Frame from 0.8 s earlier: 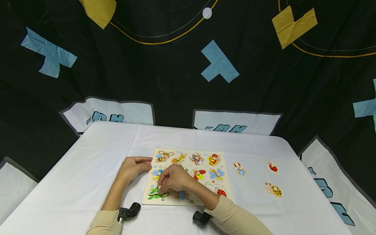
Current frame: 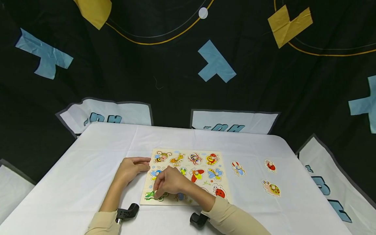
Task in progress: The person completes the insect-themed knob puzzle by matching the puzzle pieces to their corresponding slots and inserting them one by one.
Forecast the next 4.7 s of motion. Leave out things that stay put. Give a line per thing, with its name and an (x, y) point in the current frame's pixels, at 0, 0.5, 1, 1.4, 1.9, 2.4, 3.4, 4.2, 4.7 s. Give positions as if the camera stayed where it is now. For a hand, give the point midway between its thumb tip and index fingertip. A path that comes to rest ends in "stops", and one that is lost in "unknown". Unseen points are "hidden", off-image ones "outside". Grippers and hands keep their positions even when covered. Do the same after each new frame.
right hand: (151, 193) (151, 193) (152, 193) (152, 194) (152, 195) (152, 195) (153, 193) (170, 178) (184, 170)

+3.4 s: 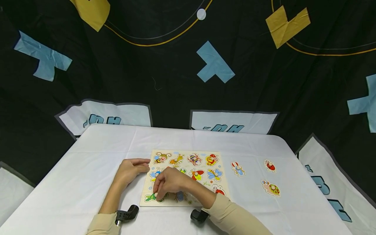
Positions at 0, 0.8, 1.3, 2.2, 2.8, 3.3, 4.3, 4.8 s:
right hand: (153, 195) (169, 179) (183, 171) (211, 163) (222, 160) (227, 162) (231, 166) (231, 168)

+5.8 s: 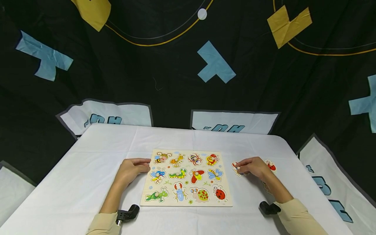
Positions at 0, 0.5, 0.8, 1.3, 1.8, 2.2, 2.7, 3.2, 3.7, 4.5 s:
blue stag beetle puzzle piece: (239, 169) (238, 169) (239, 169) (238, 169) (238, 169) (239, 169) (238, 168) (237, 169) (233, 168) (225, 167)
right hand: (232, 168) (232, 168) (232, 168) (232, 168) (232, 168) (232, 168) (231, 169) (231, 168) (227, 167) (218, 165)

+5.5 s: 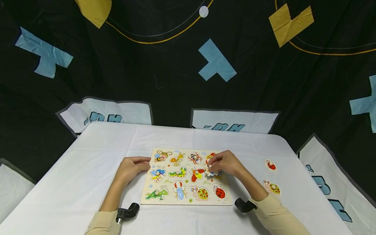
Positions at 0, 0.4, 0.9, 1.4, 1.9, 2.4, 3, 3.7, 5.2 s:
blue stag beetle puzzle piece: (211, 168) (203, 171) (195, 176) (188, 183) (181, 188) stops
right hand: (204, 167) (196, 170) (188, 175) (182, 182) (177, 187) (176, 189) stops

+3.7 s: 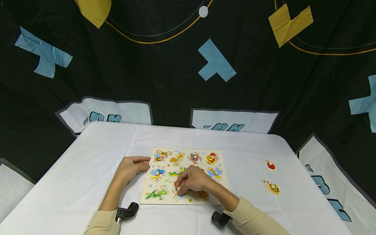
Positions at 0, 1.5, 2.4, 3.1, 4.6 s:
right hand: (174, 190) (173, 191) (175, 190) (184, 181) (229, 166)

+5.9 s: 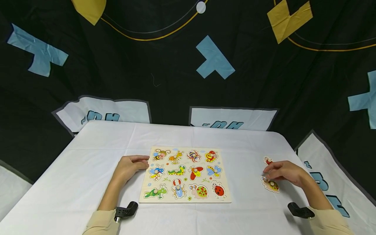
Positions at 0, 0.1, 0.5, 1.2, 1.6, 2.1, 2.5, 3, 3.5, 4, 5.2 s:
spotted snail puzzle piece: (271, 185) (271, 185) (270, 185) (270, 184) (270, 184) (270, 184) (271, 185) (271, 184) (269, 184) (265, 181) (248, 175)
right hand: (260, 174) (261, 175) (264, 180) (264, 183) (265, 184) (265, 184) (265, 183) (265, 183) (264, 182) (260, 179) (242, 174)

